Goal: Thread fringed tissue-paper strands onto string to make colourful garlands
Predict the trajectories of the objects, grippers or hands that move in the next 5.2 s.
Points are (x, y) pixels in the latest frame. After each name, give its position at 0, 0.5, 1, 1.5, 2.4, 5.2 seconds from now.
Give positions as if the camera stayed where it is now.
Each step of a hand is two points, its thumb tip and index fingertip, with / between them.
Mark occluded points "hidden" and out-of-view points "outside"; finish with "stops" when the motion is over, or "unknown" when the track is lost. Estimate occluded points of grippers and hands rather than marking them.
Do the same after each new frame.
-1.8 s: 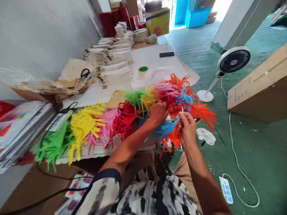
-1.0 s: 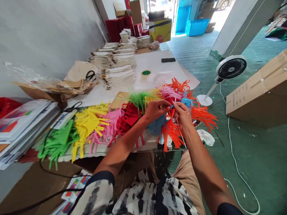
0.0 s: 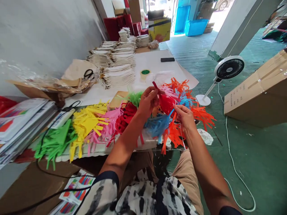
white string: (178, 119) (179, 101) (172, 105) (171, 108) (169, 109) (180, 110)
blue tissue-paper tassel: (159, 125) (161, 123) (160, 125) (161, 126) (161, 128) (166, 124)
red tissue-paper tassel: (166, 103) (167, 108) (165, 112) (163, 113) stops
left hand: (160, 90)/(160, 93) (172, 102)/(169, 104) (174, 109)/(169, 110) (171, 109)/(169, 110) (168, 106)/(165, 108) unknown
right hand: (174, 106)/(175, 108) (178, 104)/(176, 103) (172, 106)/(170, 106) (171, 107)/(170, 108) (169, 108)/(168, 111) (178, 97)/(178, 97)

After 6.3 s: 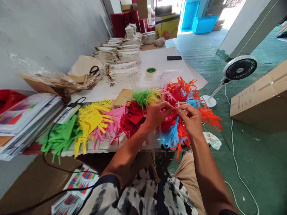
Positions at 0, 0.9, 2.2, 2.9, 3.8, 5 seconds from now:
white string: (178, 106) (174, 109) (173, 113) (189, 106) (194, 108) (188, 108)
blue tissue-paper tassel: (171, 135) (171, 137) (171, 136) (178, 136) (180, 137) (175, 136)
orange tissue-paper tassel: (183, 136) (182, 139) (182, 140) stops
pink tissue-paper tassel: (170, 104) (169, 110) (169, 115) (168, 125) (170, 131) (168, 125)
yellow tissue-paper tassel: (154, 97) (154, 97) (154, 97) (152, 103) (155, 105) (152, 102)
left hand: (175, 108)/(173, 109) (170, 110)/(170, 111) (172, 108)/(171, 108) (156, 109)/(160, 108) (149, 108)/(152, 110) (154, 104)/(155, 103)
right hand: (177, 109)/(176, 110) (174, 112)/(172, 113) (172, 114)/(174, 111) (186, 109)/(187, 110) (191, 109)/(192, 110) (187, 106)/(189, 108)

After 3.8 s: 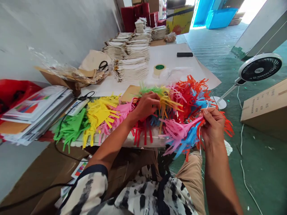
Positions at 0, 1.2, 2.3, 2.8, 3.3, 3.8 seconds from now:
white string: (206, 109) (199, 108) (198, 104) (196, 104) (189, 105) (188, 105)
blue tissue-paper tassel: (188, 139) (182, 137) (181, 137) stops
pink tissue-paper tassel: (178, 131) (176, 125) (174, 124) (176, 127) (173, 128) (173, 128)
yellow tissue-paper tassel: (165, 103) (162, 100) (172, 100) (177, 110) (178, 111) (176, 116)
left hand: (156, 105)/(160, 108) (163, 102)/(163, 102) (181, 92)/(177, 90) (191, 113)/(186, 108) (189, 109)/(182, 109) (186, 107)/(181, 107)
right hand: (203, 110)/(204, 112) (198, 106)/(200, 109) (195, 107)/(196, 108) (193, 108)/(192, 109) (188, 110)/(187, 111) (186, 110)/(185, 110)

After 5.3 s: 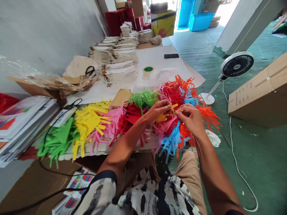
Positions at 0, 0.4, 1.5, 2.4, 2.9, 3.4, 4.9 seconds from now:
pink tissue-paper tassel: (165, 128) (165, 128) (165, 129) (164, 130) (162, 133) (162, 137) (164, 132)
yellow tissue-paper tassel: (163, 116) (163, 117) (167, 117) (168, 116) (168, 118) (162, 121) (161, 119)
light green tissue-paper tassel: (145, 99) (145, 99) (145, 99) (145, 99) (145, 99) (144, 97) (141, 90)
left hand: (175, 106)/(170, 108) (174, 107)/(169, 109) (176, 108)/(176, 106) (176, 109)/(174, 110) (174, 109)/(176, 111) (152, 109)/(157, 111) (142, 82)/(141, 79)

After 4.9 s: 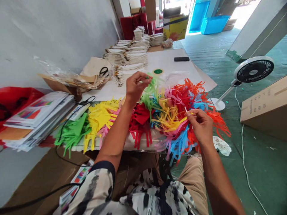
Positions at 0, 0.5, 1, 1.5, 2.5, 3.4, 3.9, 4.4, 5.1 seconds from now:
white string: (186, 110) (184, 109) (182, 110) (179, 111) (176, 113) (176, 114) (175, 114) (171, 116) (173, 113)
orange tissue-paper tassel: (191, 141) (189, 139) (187, 139) (187, 140) (186, 143) stops
yellow tissue-paper tassel: (170, 121) (168, 125) (167, 126) (166, 126) (163, 126) (162, 128) (161, 128) (158, 129) (158, 128)
light green tissue-paper tassel: (151, 91) (166, 115) (165, 117) (166, 120) (165, 121) (165, 123) (164, 123) (162, 123) (161, 119)
left hand: (154, 84)/(153, 81) (185, 113)/(180, 116) (182, 116)/(178, 115) (180, 115)/(178, 113) (179, 115)/(175, 112) (180, 119)/(174, 115) (179, 119)/(173, 115) (175, 121)/(170, 116) (172, 112)/(168, 110)
right hand: (187, 113)/(187, 114) (184, 113)/(183, 112) (182, 113)/(182, 113) (182, 114)/(180, 113) (179, 114)/(177, 114) (178, 116)/(176, 116) (178, 115)/(176, 115) (174, 117)/(172, 117) (174, 115)/(174, 115)

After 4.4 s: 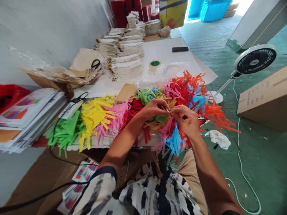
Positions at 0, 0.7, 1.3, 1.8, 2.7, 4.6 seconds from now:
white string: (169, 111) (171, 108) (172, 107) (174, 107) (183, 102) (185, 120)
blue tissue-paper tassel: (174, 142) (173, 141) (174, 141) (173, 140) (176, 140) (156, 143)
orange tissue-paper tassel: (184, 139) (184, 139) (184, 138) (184, 139) (187, 133) (175, 146)
light green tissue-paper tassel: (160, 119) (159, 115) (159, 116) (161, 116) (162, 121) (167, 126)
left hand: (174, 116)/(168, 111) (170, 107)/(166, 105) (173, 109)/(167, 107) (176, 104)/(171, 101) (183, 110)/(181, 102) (195, 111)/(197, 112)
right hand: (172, 112)/(170, 113) (172, 110)/(172, 111) (173, 109)/(173, 110) (174, 108)/(174, 110) (179, 105)/(179, 108) (185, 124)/(181, 123)

